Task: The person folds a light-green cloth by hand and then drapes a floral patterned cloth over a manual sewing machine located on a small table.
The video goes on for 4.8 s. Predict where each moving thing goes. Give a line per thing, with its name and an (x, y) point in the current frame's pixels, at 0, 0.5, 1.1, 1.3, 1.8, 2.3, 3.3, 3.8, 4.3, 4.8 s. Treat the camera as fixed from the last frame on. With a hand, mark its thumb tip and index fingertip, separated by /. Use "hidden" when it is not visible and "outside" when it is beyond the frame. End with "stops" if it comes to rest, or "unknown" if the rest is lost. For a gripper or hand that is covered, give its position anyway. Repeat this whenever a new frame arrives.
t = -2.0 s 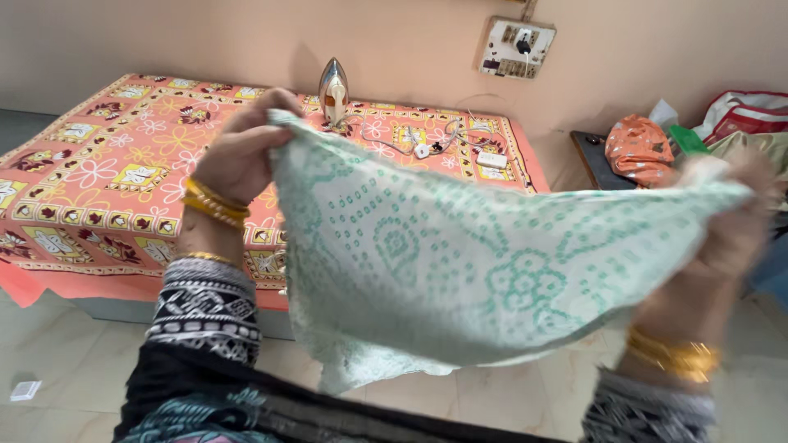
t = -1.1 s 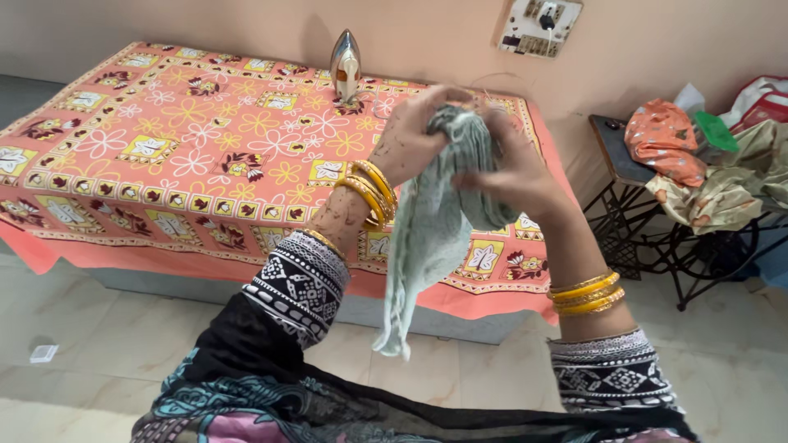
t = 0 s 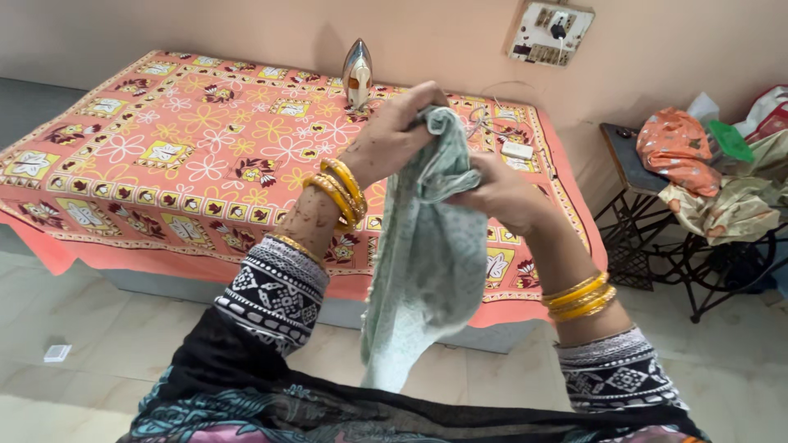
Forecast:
light-green patterned cloth: (427, 240) (499, 192) (429, 257) (426, 249) (428, 230) (430, 219) (435, 237) (399, 224) (386, 96) (382, 170)
left hand: (435, 128)/(441, 112) (432, 265)/(444, 222) (425, 205)/(434, 191) (411, 204)/(410, 200) (406, 190)/(414, 171) (390, 166)/(394, 129) (414, 166)/(409, 155) (366, 150)/(367, 139) (350, 26)/(347, 20) (347, 191)/(349, 187)
right hand: (447, 188)/(436, 164) (608, 17)/(572, 15) (505, 226)/(469, 225) (487, 200)/(479, 196) (508, 162)/(500, 157) (489, 162)/(493, 133) (492, 171)/(500, 167) (479, 155)/(464, 150) (441, 39)/(434, 44) (421, 193)/(424, 198)

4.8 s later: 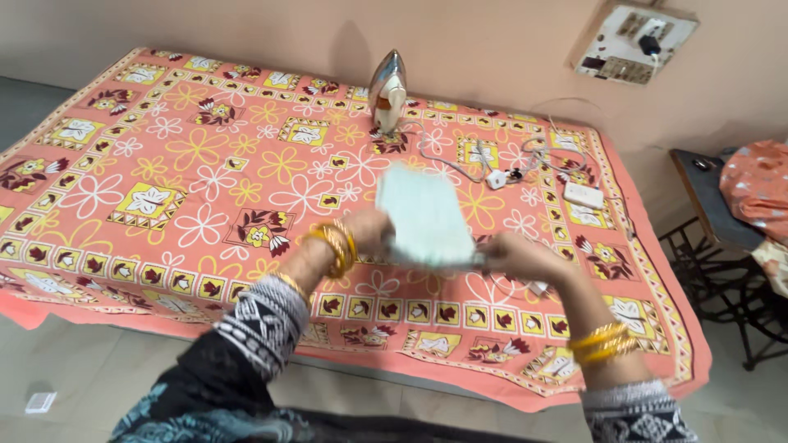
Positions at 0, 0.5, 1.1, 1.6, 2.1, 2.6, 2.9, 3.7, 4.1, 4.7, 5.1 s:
light-green patterned cloth: (425, 219) (406, 233) (396, 230) (391, 225) (391, 225) (391, 225) (391, 225) hidden hidden hidden hidden
left hand: (382, 248)/(385, 241) (379, 194)/(378, 174) (390, 264)/(386, 250) (454, 254)/(453, 253) (572, 228)/(564, 221) (695, 238)/(667, 219) (733, 231)/(708, 214) outside outside (755, 217)/(742, 191) (735, 220)/(734, 199)
right hand: (479, 267)/(481, 270) (452, 204)/(453, 186) (423, 270)/(415, 248) (463, 285)/(462, 278) (579, 229)/(576, 223) (683, 229)/(683, 220) (729, 224)/(735, 215) outside outside (768, 229)/(770, 217) (732, 217)/(727, 213)

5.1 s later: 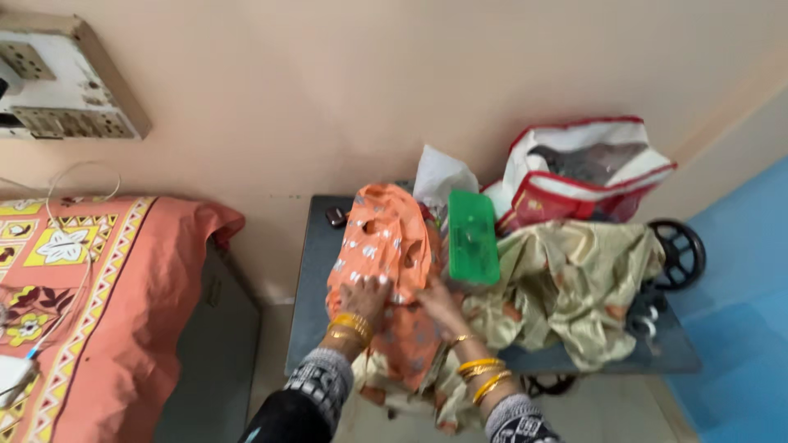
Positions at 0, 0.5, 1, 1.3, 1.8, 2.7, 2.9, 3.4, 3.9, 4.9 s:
floral satin cloth: (542, 289) (542, 289) (542, 289) (535, 296) (532, 288) (499, 294) (487, 295) (494, 287) (450, 242) (468, 260)
orange printed cloth bag: (388, 265) (387, 267) (387, 247) (381, 256) (378, 243) (370, 226) stops
green-lidded plastic box: (472, 239) (481, 224) (473, 216) (484, 206) (484, 206) (484, 206) (484, 206) (484, 206) hidden hidden
left hand: (385, 320)/(389, 276) (383, 318)/(405, 297) (357, 271)/(360, 264) (397, 288)/(398, 273) (417, 334)/(427, 306) (414, 224)/(419, 217) (419, 211)/(421, 202) (383, 283)/(383, 277) (353, 106)/(354, 98) (359, 252)/(356, 246)
right hand: (415, 287)/(423, 272) (437, 269)/(458, 246) (444, 257)/(476, 230) (446, 320)/(452, 293) (503, 300)/(502, 292) (471, 259)/(480, 223) (458, 250)/(461, 215) (524, 202)/(523, 192) (517, 181)/(516, 174) (458, 319)/(457, 319)

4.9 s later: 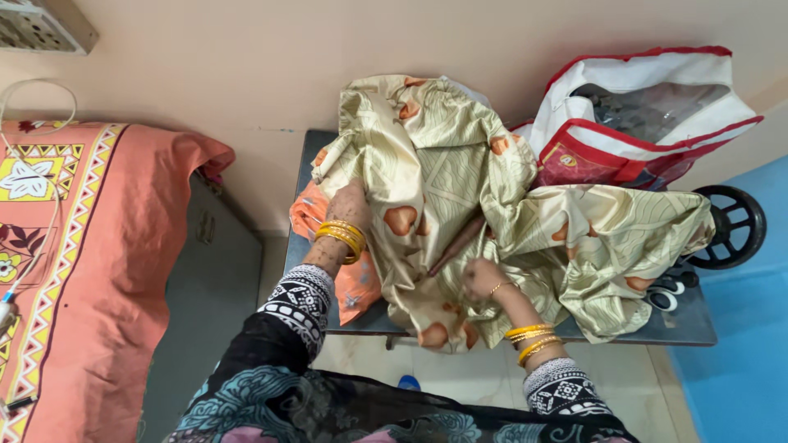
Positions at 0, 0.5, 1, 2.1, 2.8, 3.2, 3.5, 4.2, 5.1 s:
floral satin cloth: (486, 221) (492, 206) (461, 211) (428, 210) (442, 193) (467, 227) (473, 228) (489, 221) (560, 196)
brown wooden stick: (458, 244) (461, 234) (551, 175) hidden hidden hidden hidden hidden hidden
left hand: (363, 202)/(361, 195) (349, 154)/(333, 136) (393, 166)/(375, 139) (250, 170)/(221, 148) (354, 140)/(350, 133) (453, 143)/(451, 119) (536, 188)/(530, 180) (547, 165)/(543, 162) (669, 5)/outside
right hand: (467, 279)/(466, 278) (449, 236)/(461, 229) (534, 200)/(534, 196) (471, 132)/(486, 119) (484, 72)/(496, 46) (517, 170)/(517, 169) (668, 201)/(665, 200) (690, 169)/(688, 163) outside

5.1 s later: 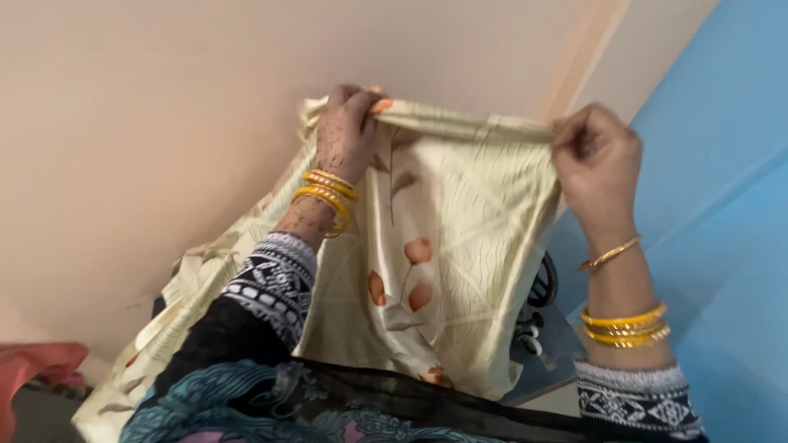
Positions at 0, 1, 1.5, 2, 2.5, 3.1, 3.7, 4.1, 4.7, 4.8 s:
floral satin cloth: (382, 265) (336, 269) (340, 267) (334, 273) (317, 268) (297, 284) (322, 297) (315, 280) (343, 264) (335, 266)
left hand: (374, 117)/(381, 95) (456, 222)/(458, 207) (528, 280)/(526, 254) (512, 218)/(519, 188) (475, 229)/(465, 224) (420, 210)/(419, 207) (308, 238)/(300, 232) (279, 151)/(278, 154) (343, 199)/(332, 184) (327, 212)/(316, 208)
right hand: (554, 141)/(554, 141) (540, 233)/(541, 234) (517, 213)/(512, 201) (541, 231)/(523, 228) (531, 229)/(534, 221) (528, 264)/(524, 254) (469, 187)/(467, 188) (503, 132)/(503, 134) (408, 165)/(403, 134) (381, 183)/(370, 157)

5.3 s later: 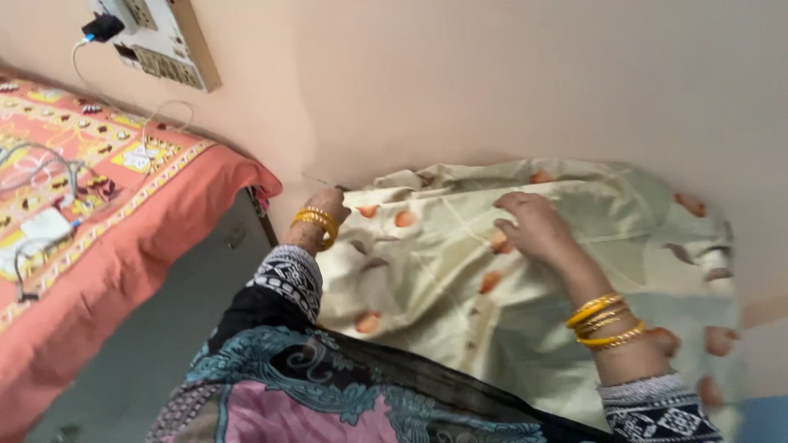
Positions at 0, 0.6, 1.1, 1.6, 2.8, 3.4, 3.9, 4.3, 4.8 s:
floral satin cloth: (517, 283) (518, 272) (522, 286) (519, 270) (509, 303) (534, 322) (527, 323) (503, 325) (489, 323)
left hand: (353, 208)/(340, 201) (347, 246)/(348, 245) (358, 226)/(359, 215) (332, 116)/(311, 108) (346, 301)/(343, 300) (368, 295)/(371, 290) (368, 288)/(376, 288) (337, 280)/(342, 268) (238, 268)/(241, 264)
right hand: (498, 223)/(499, 204) (429, 238)/(434, 230) (387, 266)/(383, 266) (365, 221)/(363, 207) (397, 420)/(393, 394) (370, 351)/(395, 323) (377, 312)/(387, 296) (359, 390)/(375, 338) (387, 394)/(391, 381)

